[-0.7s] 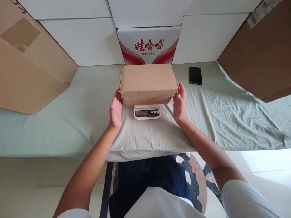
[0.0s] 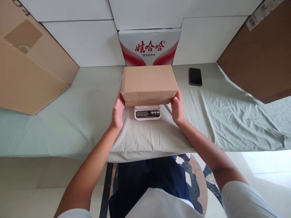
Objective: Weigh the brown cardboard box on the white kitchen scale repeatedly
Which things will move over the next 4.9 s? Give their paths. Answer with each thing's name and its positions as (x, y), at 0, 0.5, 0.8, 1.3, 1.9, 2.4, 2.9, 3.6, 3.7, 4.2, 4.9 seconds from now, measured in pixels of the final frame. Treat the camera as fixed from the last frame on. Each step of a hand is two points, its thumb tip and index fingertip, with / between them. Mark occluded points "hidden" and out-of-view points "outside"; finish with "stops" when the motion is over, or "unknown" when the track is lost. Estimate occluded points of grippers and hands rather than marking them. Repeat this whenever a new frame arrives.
small brown cardboard box: (149, 85) (149, 85) (149, 86) (147, 71) (146, 71) (146, 71) (146, 71) (146, 72) (146, 72) (146, 61) (150, 86)
left hand: (113, 107)/(122, 92) (115, 107)/(123, 91) (117, 106)/(126, 92) (111, 92)/(123, 80) (120, 76)/(129, 72) (114, 76)/(123, 73) (116, 76)/(126, 73) (125, 78)/(131, 75) (125, 78)/(131, 75) (123, 79)/(126, 70) (126, 108)/(127, 94)

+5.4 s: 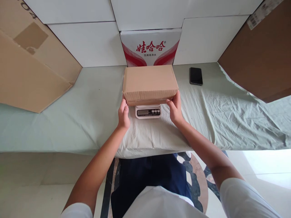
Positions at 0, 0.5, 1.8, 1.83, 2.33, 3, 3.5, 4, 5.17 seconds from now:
small brown cardboard box: (150, 85) (150, 86) (150, 86) (150, 86) (150, 86) (151, 59) (146, 68) (146, 72) (147, 72)
left hand: (125, 106)/(128, 93) (117, 103)/(115, 89) (116, 100)/(122, 88) (116, 100)/(123, 88) (121, 102)/(129, 91) (112, 68)/(127, 63) (117, 74)/(129, 70) (117, 74)/(128, 71) (111, 74)/(121, 71)
right hand: (167, 99)/(169, 90) (187, 92)/(185, 81) (181, 91)/(176, 84) (181, 91)/(176, 84) (176, 95)/(170, 85) (175, 73)/(173, 61) (164, 71)/(161, 67) unknown

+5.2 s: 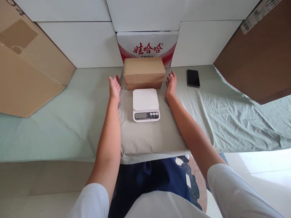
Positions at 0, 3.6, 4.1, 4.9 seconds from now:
small brown cardboard box: (144, 73) (142, 69) (146, 88) (148, 89)
left hand: (107, 75)/(117, 73) (118, 77)/(124, 74) (121, 108)/(124, 95) (120, 107)/(126, 95)
right hand: (171, 75)/(171, 71) (159, 75)/(162, 64) (166, 100)/(168, 85) (165, 101)/(169, 87)

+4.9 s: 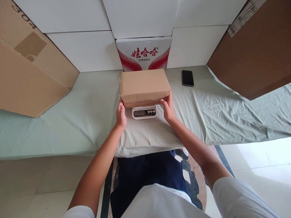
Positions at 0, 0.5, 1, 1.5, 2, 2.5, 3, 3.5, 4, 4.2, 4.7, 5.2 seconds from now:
small brown cardboard box: (145, 88) (144, 88) (144, 88) (144, 88) (144, 88) (144, 88) (144, 88) (144, 88) (145, 87) (145, 85) (140, 71) (140, 76)
left hand: (121, 105)/(125, 95) (121, 105)/(125, 94) (117, 105)/(114, 91) (115, 105)/(116, 92) (115, 104)/(118, 92) (116, 104)/(119, 91) (115, 104)/(118, 91) (116, 104)/(121, 92) (120, 104)/(127, 94) (117, 101)/(126, 91) (115, 77)/(124, 74) (115, 79)/(124, 76)
right hand: (161, 99)/(164, 86) (160, 99)/(163, 86) (169, 96)/(174, 84) (174, 93)/(177, 85) (171, 94)/(173, 87) (170, 94)/(170, 87) (170, 94)/(170, 87) (169, 94)/(167, 87) (165, 96)/(163, 90) (164, 94)/(164, 87) (156, 73)/(156, 68) unknown

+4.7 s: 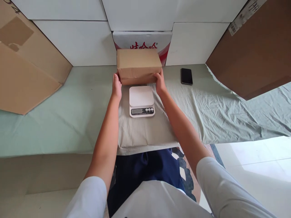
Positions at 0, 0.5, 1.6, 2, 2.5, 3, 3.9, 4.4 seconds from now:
small brown cardboard box: (139, 67) (139, 72) (139, 72) (140, 72) (138, 58) (141, 83) stops
left hand: (112, 73)/(122, 70) (112, 75)/(122, 72) (111, 76)/(119, 72) (113, 76)/(123, 72) (103, 79)/(118, 68) (109, 104)/(120, 90) (95, 101)/(106, 86) (74, 103)/(89, 85)

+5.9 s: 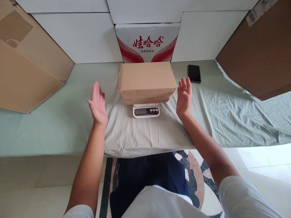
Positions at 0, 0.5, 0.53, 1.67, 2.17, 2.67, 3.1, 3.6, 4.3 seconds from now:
small brown cardboard box: (147, 83) (147, 83) (147, 83) (148, 57) (145, 66) stops
left hand: (86, 100)/(97, 82) (80, 102)/(98, 82) (80, 102)/(98, 82) (126, 75)/(125, 67) (128, 78)/(128, 71) (105, 75)/(108, 67) (111, 78)/(109, 68) (108, 71)/(121, 67) (119, 71)/(127, 69)
right hand: (183, 92)/(186, 77) (182, 92)/(184, 77) (182, 92)/(184, 77) (166, 70)/(169, 60) (161, 73)/(163, 67) (179, 68)/(179, 65) (180, 70)/(178, 67) (174, 70)/(172, 66) (161, 72)/(157, 70)

